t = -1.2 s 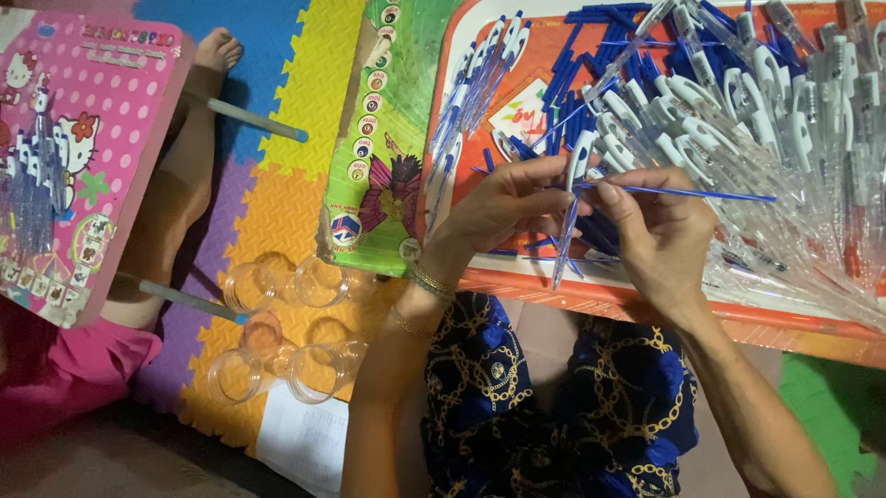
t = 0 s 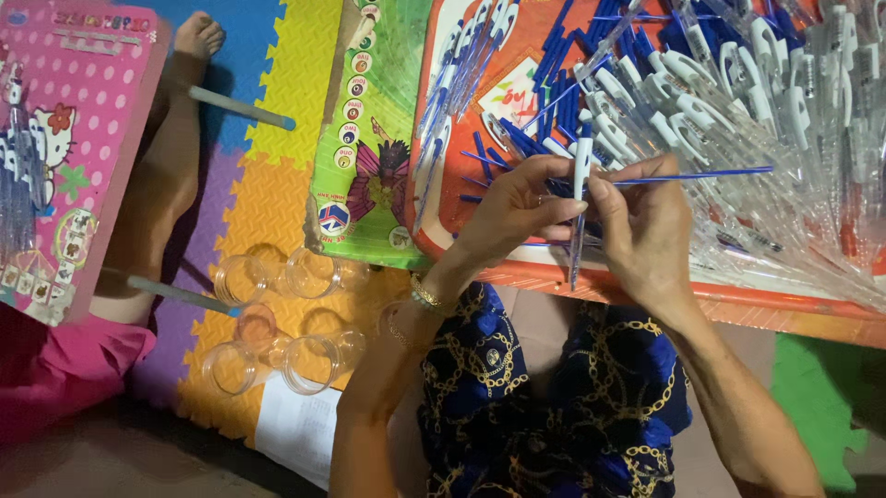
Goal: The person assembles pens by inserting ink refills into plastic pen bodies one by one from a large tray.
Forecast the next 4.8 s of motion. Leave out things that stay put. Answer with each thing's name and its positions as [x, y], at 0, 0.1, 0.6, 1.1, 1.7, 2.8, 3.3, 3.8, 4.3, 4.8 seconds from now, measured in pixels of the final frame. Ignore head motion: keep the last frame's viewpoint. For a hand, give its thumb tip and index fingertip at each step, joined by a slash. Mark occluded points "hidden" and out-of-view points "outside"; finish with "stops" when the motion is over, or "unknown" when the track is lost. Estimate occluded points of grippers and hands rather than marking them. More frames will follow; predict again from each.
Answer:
clear pen with white clip: [580, 201] [581, 199] [591, 222] [597, 228] [603, 207] [605, 213] [604, 214] [612, 213] [610, 206] [601, 208]
thin blue ink refill: [685, 176] [689, 178] [691, 171] [700, 188] [711, 209] [712, 237] [713, 233] [731, 201] [723, 192] [705, 187]
left hand: [580, 208]/[586, 169] [586, 212]/[590, 172] [582, 139]/[592, 143] [587, 156]/[593, 155] [571, 139]/[593, 138] [588, 179]/[607, 152] [596, 182]/[608, 157] [590, 153]/[608, 160] [593, 143]/[608, 130] [582, 143]/[598, 147]
right hand: [606, 179]/[621, 178] [604, 181]/[619, 178] [600, 200]/[608, 193] [586, 201]/[596, 207] [628, 201]/[631, 202] [631, 212]/[631, 211] [628, 210]/[627, 212] [631, 197]/[640, 201] [627, 188]/[635, 194] [611, 192]/[622, 194]

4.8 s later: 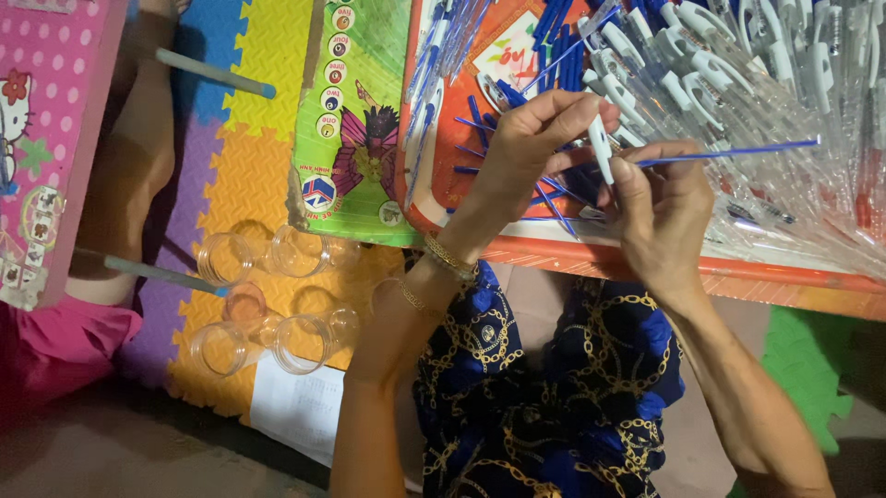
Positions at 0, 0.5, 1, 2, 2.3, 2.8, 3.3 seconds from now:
clear pen with white clip: [609, 177] [646, 173] hidden hidden hidden hidden hidden
thin blue ink refill: [725, 152] [739, 148] [810, 101] [769, 86] [756, 81] [828, 65] [834, 46]
short blue pen plunger: hidden [542, 75] [504, 52] hidden hidden hidden hidden
left hand: [591, 104]/[607, 110] [513, 42]/[529, 36] [466, 27]/[486, 27] [560, 64]/[589, 58] [577, 61]/[598, 56] [533, 63]/[587, 31] [655, 334]/[694, 330]
right hand: [621, 159]/[632, 162] [649, 176]/[667, 170] [720, 133]/[731, 124] [769, 127]/[788, 119] [691, 109]/[710, 81] [767, 47]/[787, 43] [805, 7]/[822, 2]

